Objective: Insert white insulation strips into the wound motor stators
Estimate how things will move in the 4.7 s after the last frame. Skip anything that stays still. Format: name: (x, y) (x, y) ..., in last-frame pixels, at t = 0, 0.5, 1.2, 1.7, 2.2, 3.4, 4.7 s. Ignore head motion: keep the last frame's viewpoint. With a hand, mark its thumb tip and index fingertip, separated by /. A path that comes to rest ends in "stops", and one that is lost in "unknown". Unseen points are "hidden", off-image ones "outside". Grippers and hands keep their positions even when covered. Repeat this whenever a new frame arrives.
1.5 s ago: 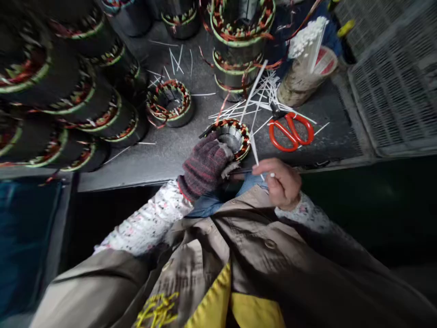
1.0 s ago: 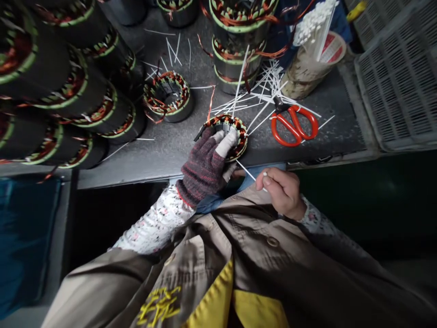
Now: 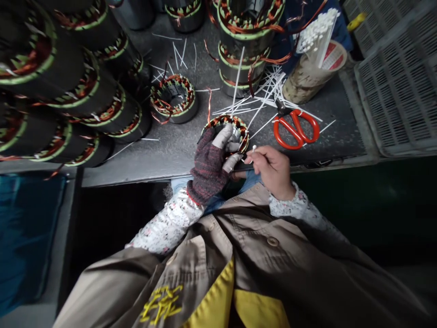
wound motor stator: (226, 138) (227, 138) (225, 140) (227, 138) (231, 140) (228, 142) (168, 86)
red-handled scissors: (292, 124) (292, 124) (292, 124) (292, 124) (292, 124) (274, 159) (287, 129)
white plastic strip: (247, 153) (248, 157) (243, 158) (255, 163) (266, 124) hidden hidden
left hand: (237, 157)/(234, 127) (239, 152)/(241, 152) (241, 157)/(244, 149) (241, 154)/(246, 131) (248, 165)/(243, 139) (243, 170)/(230, 158) (186, 108)/(170, 96)
right hand: (251, 153)/(247, 160) (256, 156)/(255, 167) (248, 160)/(254, 175) (286, 161)/(287, 184) (272, 136)/(281, 139) (271, 156)/(265, 141) (280, 135)/(280, 128)

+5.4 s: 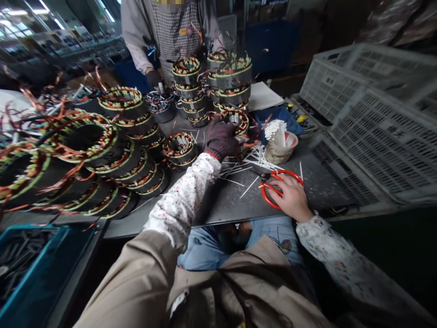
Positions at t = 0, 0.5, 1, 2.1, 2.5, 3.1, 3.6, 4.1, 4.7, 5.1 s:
wound motor stator: (232, 123) (218, 192) (214, 198) (216, 197) (216, 196) (217, 195) (216, 194) (223, 196) stops
white plastic strip: hidden hidden (288, 157) (232, 209) (232, 207) (234, 208) (236, 211) (237, 186) (254, 187) (251, 184)
left hand: (246, 136)/(239, 133) (229, 204)/(225, 195) (224, 236)/(219, 228) (227, 208)/(222, 186) (228, 208)/(232, 201) (228, 209)/(233, 203) (229, 209)/(229, 198) (240, 218)/(233, 197) (225, 209)/(230, 210) (226, 214)/(231, 209)
right hand: (270, 188)/(269, 185) (280, 167)/(277, 166) (281, 161)/(276, 155) (234, 212)/(234, 217) (234, 207)/(235, 215) (235, 207)/(236, 215) (241, 219)/(242, 229) (240, 192)/(236, 198) (255, 183)/(256, 186) (272, 143)/(274, 145)

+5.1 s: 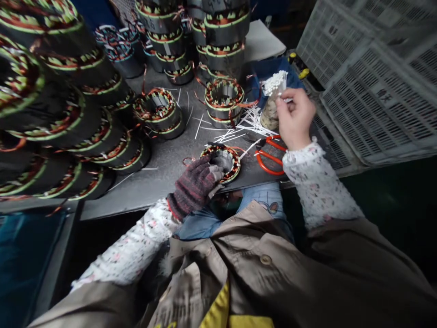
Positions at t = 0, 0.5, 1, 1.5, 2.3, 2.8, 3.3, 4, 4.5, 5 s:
wound motor stator: (221, 164) (211, 162) (212, 163) (212, 163) (218, 162) (225, 162) (224, 163) (216, 161) stops
white plastic strip: (249, 149) (233, 129) (234, 129) (234, 129) (248, 119) (245, 129) (239, 136) (232, 128) stops
white plastic strip: (280, 95) (240, 180) (232, 172) (232, 173) (231, 150) (237, 143) (242, 136) (220, 119) stops
white plastic strip: hidden hidden hidden hidden hidden (275, 93) (263, 145) (236, 182) (240, 187) (240, 184)
left hand: (221, 183)/(227, 177) (228, 176)/(224, 165) (225, 173)/(227, 156) (226, 175)/(231, 168) (238, 179)/(239, 173) (223, 178)/(232, 175) (226, 180)/(226, 176) (231, 184)/(227, 155) (229, 179)/(225, 153) (229, 179)/(226, 154)
right hand: (274, 98)/(274, 102) (256, 199)/(253, 203) (235, 174)/(236, 180) (229, 173)/(235, 178) (226, 131)/(227, 146) (270, 89)/(273, 101) (262, 184)/(260, 185) (245, 189)/(243, 199) (252, 190)/(254, 203) (250, 187)/(251, 200)

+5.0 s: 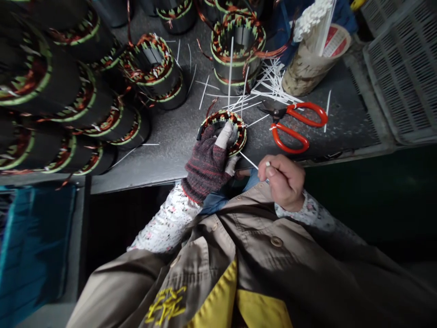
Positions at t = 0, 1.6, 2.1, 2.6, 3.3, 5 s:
wound motor stator: (223, 135) (220, 136) (226, 137) (228, 139) (223, 142) (122, 30)
red-handled scissors: (291, 120) (291, 120) (291, 120) (288, 125) (281, 149) (287, 119)
white plastic strip: (231, 74) (227, 76) (239, 80) (244, 86) hidden hidden
white plastic strip: (251, 163) (240, 155) (252, 151) (262, 172) hidden hidden
left hand: (237, 157)/(236, 125) (235, 153)/(241, 145) (232, 149)/(235, 122) (252, 168)/(241, 143) (237, 158)/(233, 154) (164, 58)/(134, 40)
right hand: (263, 167)/(263, 181) (247, 158)/(252, 172) (278, 138)/(276, 160) (291, 131)/(285, 113) (269, 146)/(262, 130) (279, 129)/(279, 117)

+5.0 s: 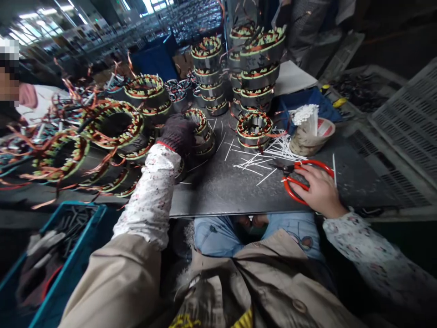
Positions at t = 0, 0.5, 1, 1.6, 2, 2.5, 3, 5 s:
wound motor stator: (255, 128) (245, 155) (235, 183) (231, 187) (232, 186) (232, 185) (233, 186) (239, 190)
white plastic strip: hidden hidden hidden (316, 119) (322, 134) (258, 212) (248, 198) hidden
right hand: (292, 182)/(292, 172) (294, 179)/(292, 174) (309, 154)/(305, 155) (312, 132)/(309, 132) (321, 136)/(319, 135) (272, 238)/(271, 242) (252, 205)/(253, 210) unknown

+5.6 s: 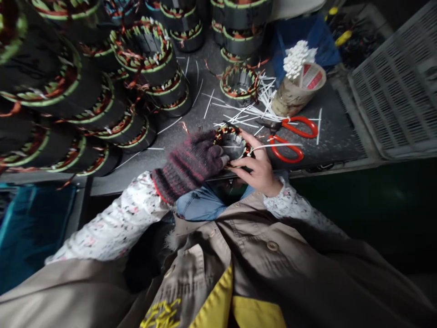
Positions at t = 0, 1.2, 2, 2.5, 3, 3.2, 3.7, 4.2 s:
wound motor stator: (229, 148) (220, 146) (219, 147) (218, 147) (217, 147) (217, 147) (226, 149) (230, 148)
white plastic strip: (274, 146) (248, 105) (248, 104) (246, 106) (245, 106) (245, 107) hidden hidden
white plastic strip: hidden (260, 159) (239, 157) (235, 160) (231, 161) (244, 163) (242, 131) (257, 129)
left hand: (225, 162)/(226, 165) (230, 163)/(230, 138) (228, 156)/(224, 128) (229, 156)/(234, 151) (230, 161)/(235, 153) (230, 158)/(232, 150) (243, 162)/(237, 137) (227, 163)/(227, 154)
right hand: (237, 165)/(236, 165) (269, 194)/(261, 194) (249, 163)/(242, 168) (238, 160)/(237, 168) (233, 161)/(242, 172) (255, 172)/(251, 183) (255, 110)/(240, 127) (239, 161)/(233, 162)

